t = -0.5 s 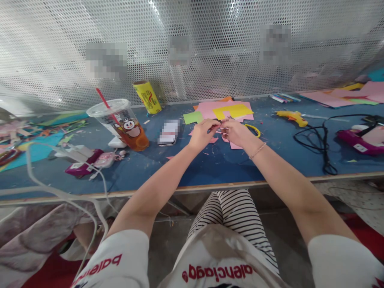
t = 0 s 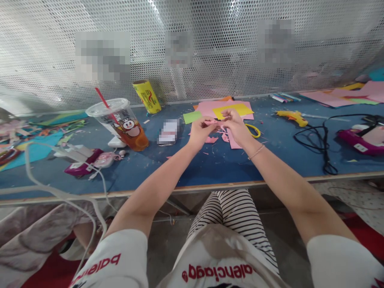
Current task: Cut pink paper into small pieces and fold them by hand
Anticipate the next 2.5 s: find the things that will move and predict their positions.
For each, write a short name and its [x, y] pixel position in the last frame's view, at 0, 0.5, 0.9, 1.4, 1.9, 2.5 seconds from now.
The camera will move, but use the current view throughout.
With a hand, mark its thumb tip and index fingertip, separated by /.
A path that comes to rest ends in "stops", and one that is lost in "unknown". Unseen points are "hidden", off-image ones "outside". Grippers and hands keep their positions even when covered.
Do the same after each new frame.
right hand: [222, 123]/[223, 115] [218, 124]/[215, 124] [217, 124]/[217, 125] [219, 123]/[219, 126] stops

